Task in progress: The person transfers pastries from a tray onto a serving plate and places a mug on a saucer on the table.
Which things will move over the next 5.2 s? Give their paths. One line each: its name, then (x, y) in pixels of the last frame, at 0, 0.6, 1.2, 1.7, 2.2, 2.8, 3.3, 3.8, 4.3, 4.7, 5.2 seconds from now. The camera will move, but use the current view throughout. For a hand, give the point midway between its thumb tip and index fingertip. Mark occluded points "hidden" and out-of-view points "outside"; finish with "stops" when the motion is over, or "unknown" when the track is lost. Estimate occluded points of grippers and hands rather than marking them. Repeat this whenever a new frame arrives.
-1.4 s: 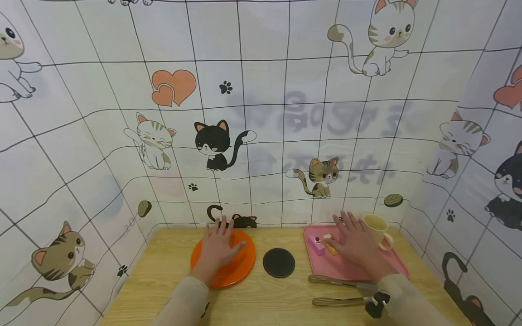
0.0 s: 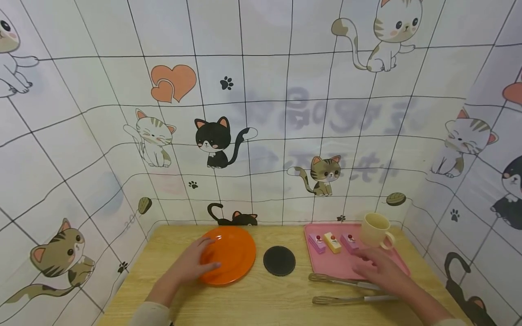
metal tongs with white handles: (353, 291) (353, 291) (353, 291) (353, 291) (352, 291) (347, 288) (342, 278) (349, 268) (350, 260) (348, 259) (346, 259)
left hand: (220, 252) (209, 257) stops
right hand: (356, 259) (366, 278) (376, 292) (376, 297) (375, 297) (370, 297) (367, 291) (372, 284) (373, 277) (371, 276) (368, 276)

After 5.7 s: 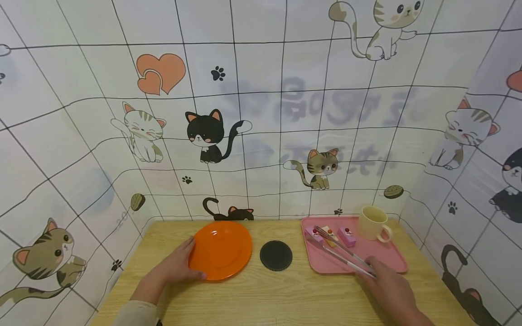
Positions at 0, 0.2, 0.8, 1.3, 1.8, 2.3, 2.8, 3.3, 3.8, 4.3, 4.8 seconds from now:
metal tongs with white handles: (343, 254) (342, 254) (343, 254) (342, 252) (335, 249) (326, 247) (315, 245) (302, 242) (292, 240) (283, 237) (274, 235)
pink pastry with cherry: (314, 235) (314, 235) (314, 234) (311, 233) (306, 230) (297, 229) (285, 231) (272, 230) (261, 227) (252, 227) (245, 227)
right hand: (364, 272) (364, 272) (366, 273) (366, 273) (359, 267) (350, 264) (338, 262) (325, 256) (315, 253) (305, 250) (297, 249)

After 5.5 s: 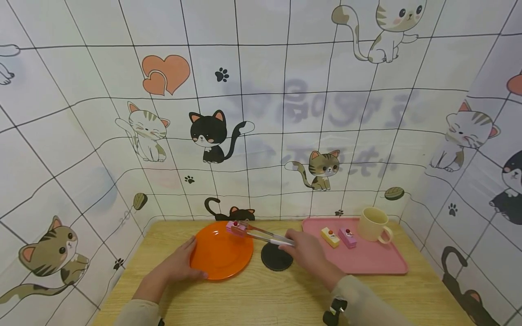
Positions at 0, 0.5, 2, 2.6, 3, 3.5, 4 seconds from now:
metal tongs with white handles: (264, 235) (256, 236) (250, 238) (250, 238) (256, 236) (267, 234) (281, 234)
pink pastry with cherry: (236, 227) (228, 232) (222, 234) stops
right hand: (286, 246) (278, 245) (270, 246) (271, 246) (275, 246) (287, 244) (302, 246)

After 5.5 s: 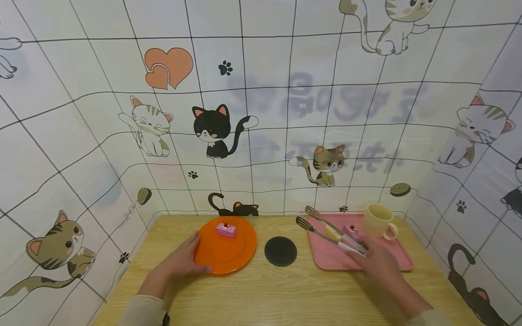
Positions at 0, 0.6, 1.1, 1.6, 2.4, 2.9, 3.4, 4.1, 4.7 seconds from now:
metal tongs with white handles: (332, 234) (350, 236) (355, 241) (358, 245) (359, 250) (361, 250) (361, 251) (360, 249) (354, 246)
right hand: (353, 249) (370, 252) (377, 258) (380, 262) (382, 268) (383, 271) (384, 273) (384, 270) (376, 266)

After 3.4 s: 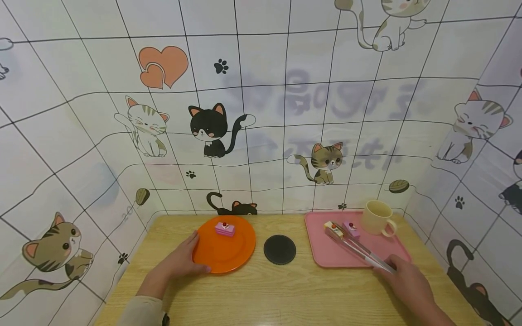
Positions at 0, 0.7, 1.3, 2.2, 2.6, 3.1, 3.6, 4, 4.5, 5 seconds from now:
metal tongs with white handles: (360, 248) (359, 246) (352, 244) (341, 242) (330, 241) (324, 241) (320, 241) (315, 243) (309, 242) (299, 242)
yellow pastry with cherry: (334, 229) (332, 225) (325, 223) (313, 222) (303, 223) (296, 222) (291, 223) (288, 225) (281, 227) (271, 228)
right hand: (383, 270) (383, 267) (375, 263) (362, 260) (352, 259) (346, 259) (341, 258) (338, 259) (332, 258) (322, 257)

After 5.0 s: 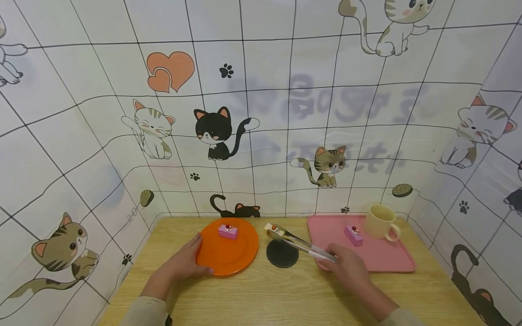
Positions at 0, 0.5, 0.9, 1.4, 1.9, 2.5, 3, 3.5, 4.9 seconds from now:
metal tongs with white handles: (302, 244) (293, 246) (285, 245) (276, 244) (265, 245) (252, 245) (246, 246) stops
yellow pastry with cherry: (274, 231) (265, 233) (256, 233) (248, 235) (237, 236) (225, 239) (219, 240) stops
right hand: (325, 260) (316, 259) (307, 257) (299, 257) (288, 257) (276, 256) (270, 256) (265, 256) (265, 257)

